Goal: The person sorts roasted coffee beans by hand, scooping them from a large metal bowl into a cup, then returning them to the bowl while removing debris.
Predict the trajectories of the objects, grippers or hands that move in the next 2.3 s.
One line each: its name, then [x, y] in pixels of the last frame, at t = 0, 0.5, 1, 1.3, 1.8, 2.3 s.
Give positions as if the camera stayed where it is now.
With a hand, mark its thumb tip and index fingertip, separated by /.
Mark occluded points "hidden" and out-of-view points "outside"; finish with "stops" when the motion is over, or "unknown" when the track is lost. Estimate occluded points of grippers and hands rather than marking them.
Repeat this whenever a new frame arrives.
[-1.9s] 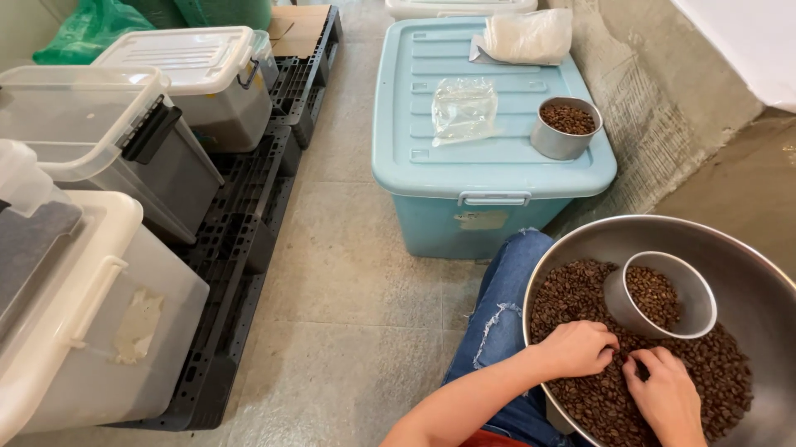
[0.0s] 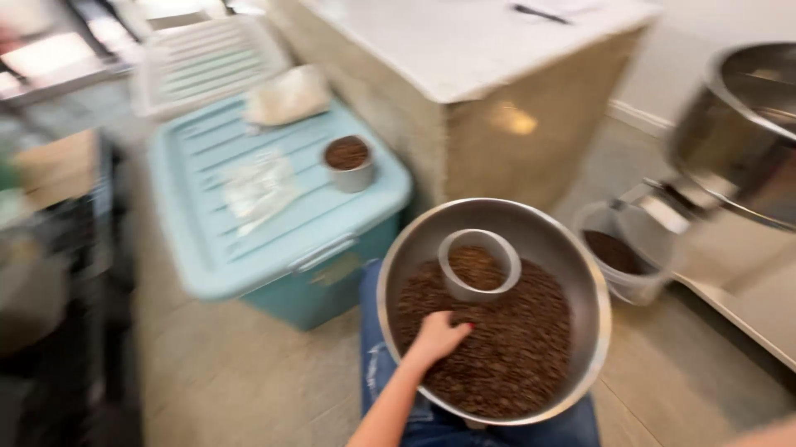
left hand: [464, 329]/[459, 324] [463, 328]/[458, 315] [478, 323]/[470, 331] [484, 325]/[481, 331] [483, 318]/[487, 325] [475, 312]/[481, 319]

